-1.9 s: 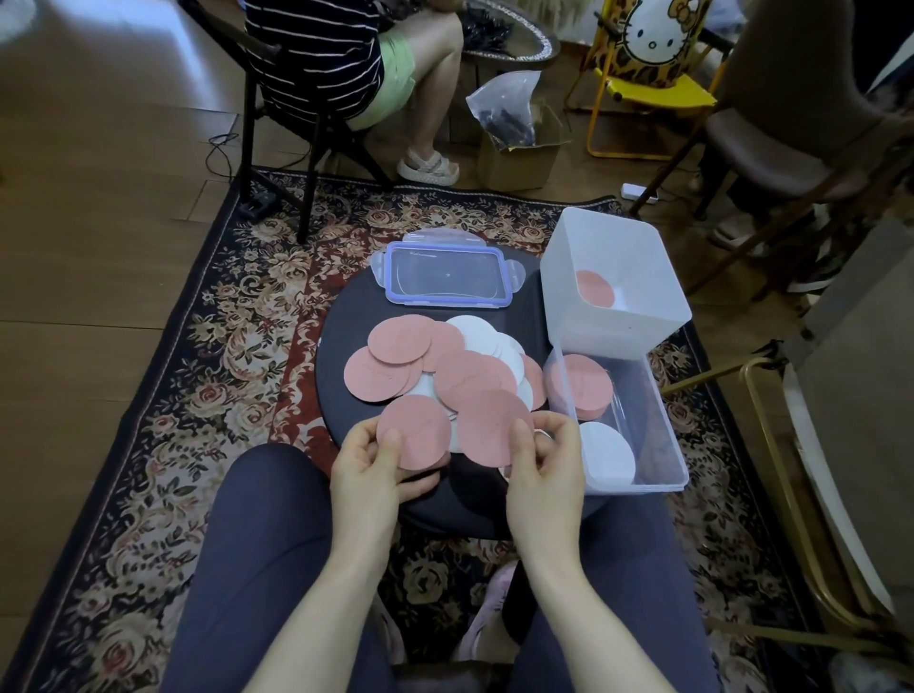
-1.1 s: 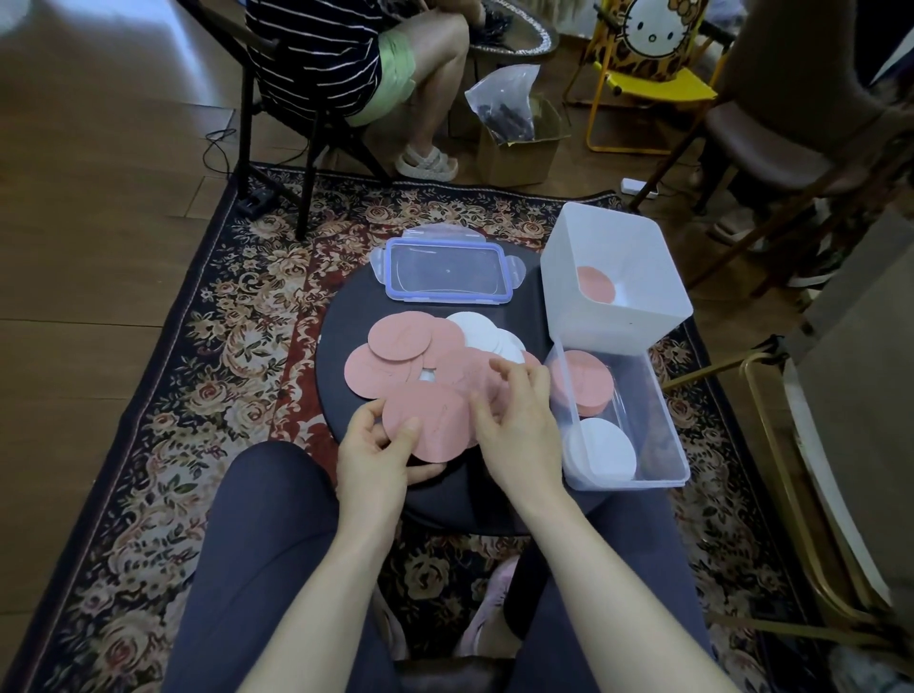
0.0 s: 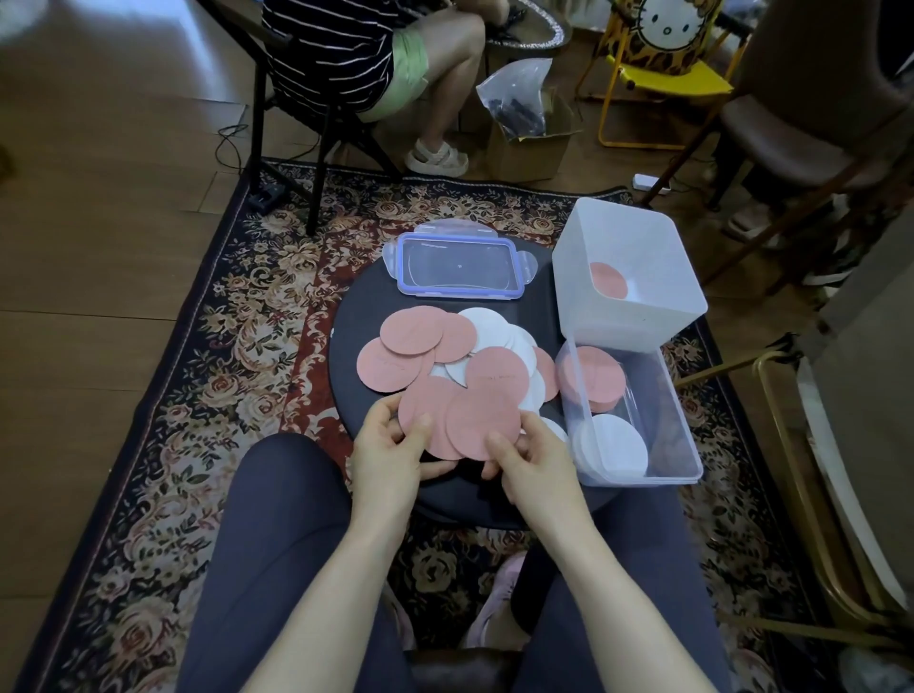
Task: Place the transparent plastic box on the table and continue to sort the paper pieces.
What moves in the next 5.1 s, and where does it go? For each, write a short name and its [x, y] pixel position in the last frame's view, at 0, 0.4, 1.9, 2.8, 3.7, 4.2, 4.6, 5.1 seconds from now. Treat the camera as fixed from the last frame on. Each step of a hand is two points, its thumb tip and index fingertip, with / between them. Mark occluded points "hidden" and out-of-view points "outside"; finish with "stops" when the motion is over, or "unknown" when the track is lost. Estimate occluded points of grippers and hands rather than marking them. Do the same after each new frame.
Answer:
pink paper disc: [433, 416] [451, 427] hidden hidden hidden hidden hidden hidden
pink paper disc: [483, 421] [473, 437] [560, 423] [591, 372] stops
left hand: [425, 416]/[423, 394] [451, 439]/[446, 413] [552, 429]/[548, 414] [591, 472]/[602, 457] [597, 470]/[604, 460] [596, 470]/[610, 457] stops
right hand: [492, 434]/[486, 431] [482, 447]/[479, 441] [598, 439]/[600, 432] [616, 381]/[633, 350] [620, 425]/[628, 361] [614, 429]/[622, 372] [618, 420]/[626, 376] [613, 419]/[618, 370]

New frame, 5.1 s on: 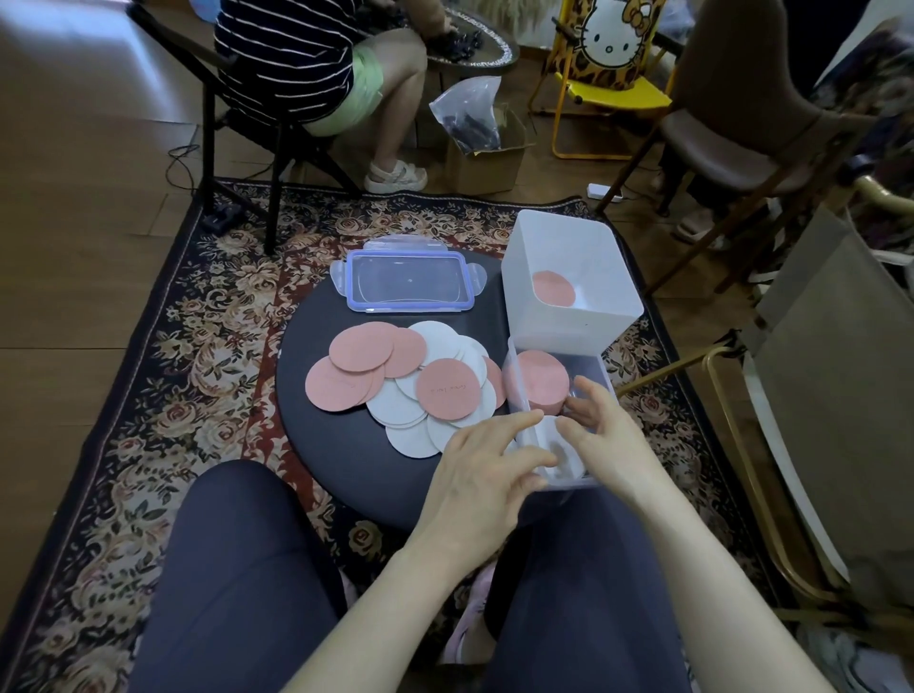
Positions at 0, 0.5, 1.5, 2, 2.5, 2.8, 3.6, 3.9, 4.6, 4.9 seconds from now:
pink paper disc: [447, 389] [447, 389] [403, 417] [346, 414] stops
pink paper disc: [361, 347] [361, 347] [361, 347] [358, 346] [357, 346] [376, 360] [374, 414] stops
pink paper disc: [401, 351] [401, 351] [401, 351] [401, 351] [401, 351] [401, 351] [401, 351] [398, 352] [428, 341] [410, 382]
left hand: [538, 476]/[553, 460] [385, 435]/[368, 396] [400, 415]/[388, 391] [345, 427]/[326, 385] [352, 430]/[333, 380] [353, 429]/[334, 380] [358, 425]/[338, 380] stops
right hand: [561, 423]/[565, 375] [459, 439]/[441, 404] [429, 398]/[418, 396] [370, 340]/[374, 318] [359, 361]/[365, 314] [399, 340]/[393, 329] [412, 373]/[409, 369] [400, 344]/[410, 326] [434, 344]/[441, 339] [420, 379]/[422, 379]

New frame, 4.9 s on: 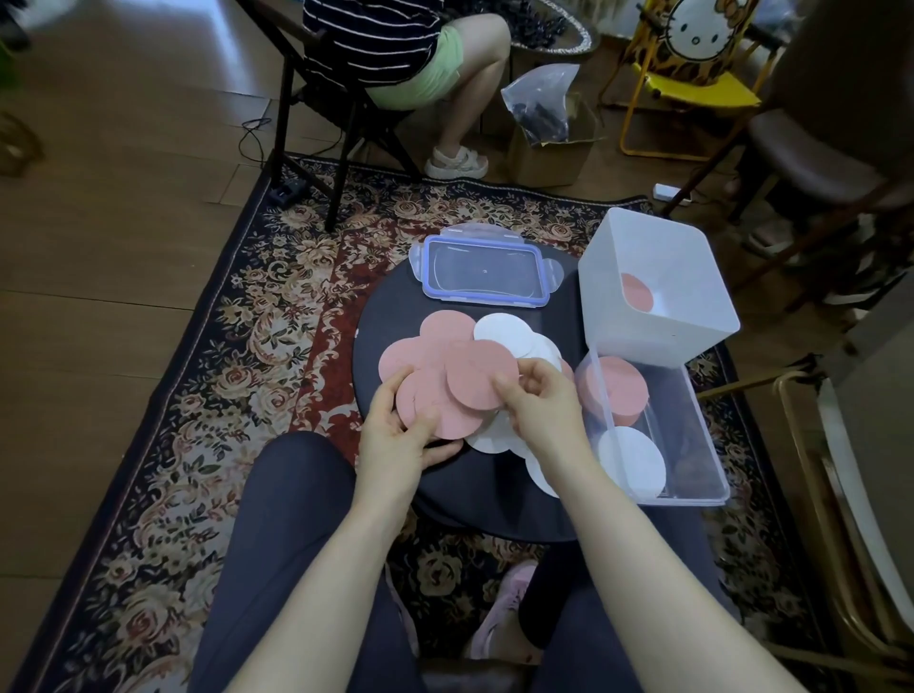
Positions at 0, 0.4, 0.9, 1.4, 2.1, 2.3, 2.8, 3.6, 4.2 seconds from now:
pink paper disc: [481, 374] [459, 408] [461, 418] [441, 414] [407, 420] [400, 422] [416, 418] hidden hidden
pink paper disc: [410, 363] [410, 363] [410, 363] [410, 363] [412, 364] [426, 363] [502, 360] [477, 430] [484, 448]
left hand: [431, 410]/[416, 364] [449, 406]/[425, 363] [454, 417]/[435, 371] [436, 416]/[423, 380] [402, 421]/[376, 380] [398, 422]/[373, 381] [412, 416]/[389, 382] [461, 436]/[466, 414] [471, 457]/[483, 438]
right hand: [496, 373]/[498, 373] [479, 404]/[473, 400] [481, 412]/[474, 410] [485, 408]/[480, 399] [408, 370]/[426, 333] [429, 360]/[445, 336] [526, 348]/[531, 371] [492, 436]/[479, 423] [505, 451]/[505, 441]

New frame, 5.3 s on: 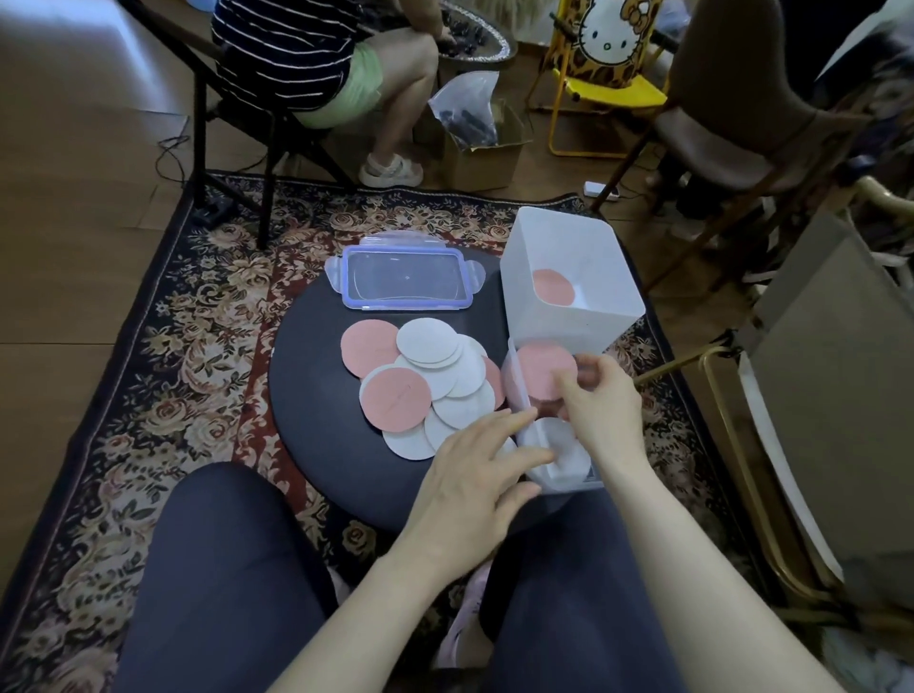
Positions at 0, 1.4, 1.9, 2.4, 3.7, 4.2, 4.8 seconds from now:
pink paper disc: [394, 399] [394, 399] [395, 398] [351, 372] [331, 376] stops
white paper disc: hidden [426, 373] [426, 373] [426, 373] [387, 406] [389, 407] [362, 397]
white paper disc: [427, 340] [427, 340] [427, 340] [426, 338] [441, 387] [405, 415] [376, 401]
white paper disc: hidden hidden hidden hidden hidden [447, 376] [427, 378]
left hand: [535, 484]/[548, 453] [396, 427]/[380, 389] [416, 423]/[369, 378] [376, 387]/[317, 334] [362, 397]/[363, 393] [369, 400]/[379, 384] [355, 407]/[357, 390]
right hand: [564, 370]/[567, 362] [489, 477]/[465, 457] [444, 463]/[430, 421] [438, 354]/[439, 324] [463, 378]/[453, 391] [421, 435]/[422, 419] [421, 382]/[450, 358]

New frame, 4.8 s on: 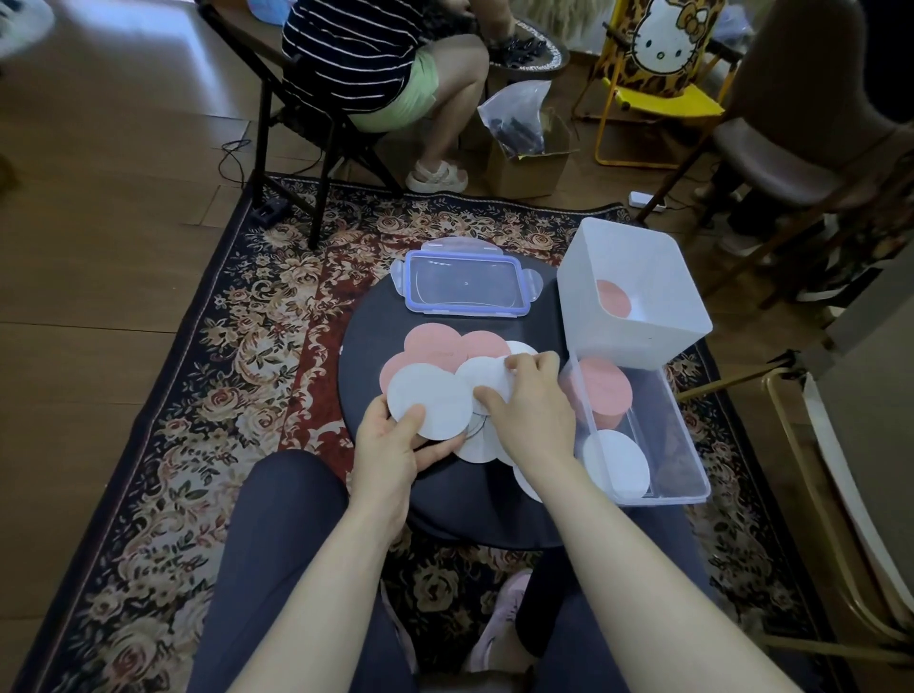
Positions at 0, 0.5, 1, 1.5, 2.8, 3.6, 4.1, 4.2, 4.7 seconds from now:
white paper disc: [488, 384] [515, 382] [465, 412] [452, 406] hidden hidden hidden hidden hidden
white paper disc: hidden hidden [514, 379] [514, 396] [483, 465] [495, 471] [649, 438] [652, 443] [624, 463]
left hand: [420, 408]/[421, 392] [425, 401]/[433, 388] [443, 414]/[432, 388] [437, 419]/[422, 384] [479, 465]/[470, 450] [478, 475]/[472, 468] [583, 486]/[578, 434] [592, 498]/[600, 453] [565, 499]/[609, 463]
right hand: [483, 387]/[511, 365] [526, 396]/[526, 381] [506, 398]/[507, 390] [511, 395]/[528, 356] [498, 476]/[496, 468] [516, 487]/[510, 428] [673, 445]/[684, 432] [681, 444]/[686, 432] [648, 449]/[644, 442]

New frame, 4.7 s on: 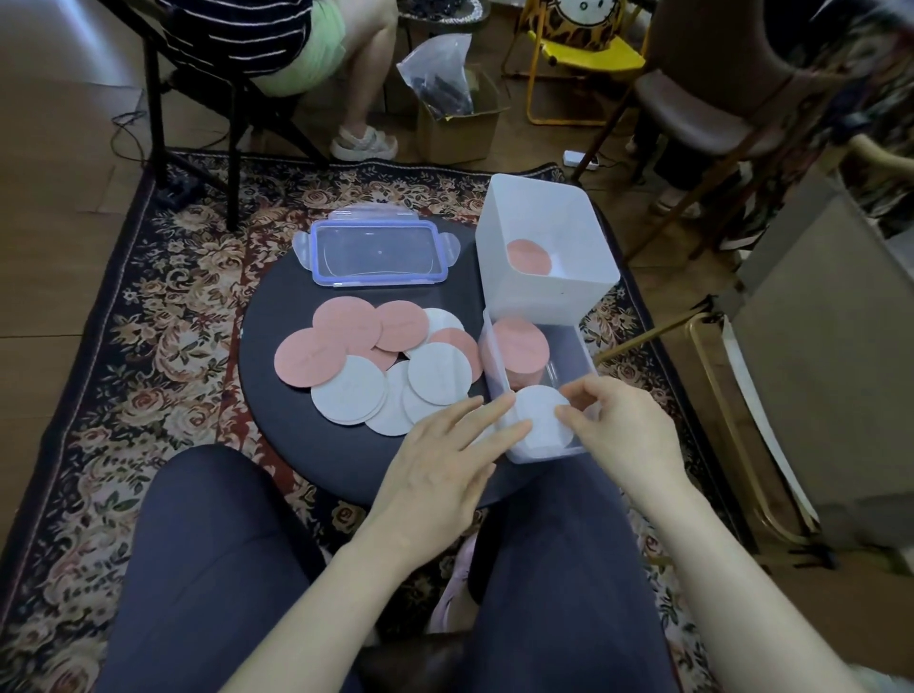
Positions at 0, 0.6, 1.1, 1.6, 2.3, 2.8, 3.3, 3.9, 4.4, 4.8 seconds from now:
white paper disc: [347, 389] [347, 389] [347, 389] [347, 387] [340, 408] [339, 409] [347, 414] stops
white paper disc: [438, 373] [438, 373] [438, 373] [428, 390] [418, 413] [413, 425] [373, 415] stops
white paper disc: [467, 431] [467, 431] [467, 431] [467, 431] [467, 431] [467, 431] [467, 431] [435, 448] [444, 463] [426, 438]
left hand: [481, 461]/[521, 420] [415, 440]/[426, 401] [359, 438]/[349, 401] [356, 416]/[364, 393] [335, 398]/[340, 383] [338, 412]/[332, 377] [354, 410]/[342, 378] stops
right hand: [561, 402]/[558, 396] [528, 408]/[515, 394] [420, 410]/[420, 364] [412, 407]/[446, 352] [411, 433]/[441, 384] [434, 416]/[427, 405] [405, 415]/[405, 415] [420, 492]/[429, 452] [433, 465]/[458, 412] [429, 437]/[435, 433]

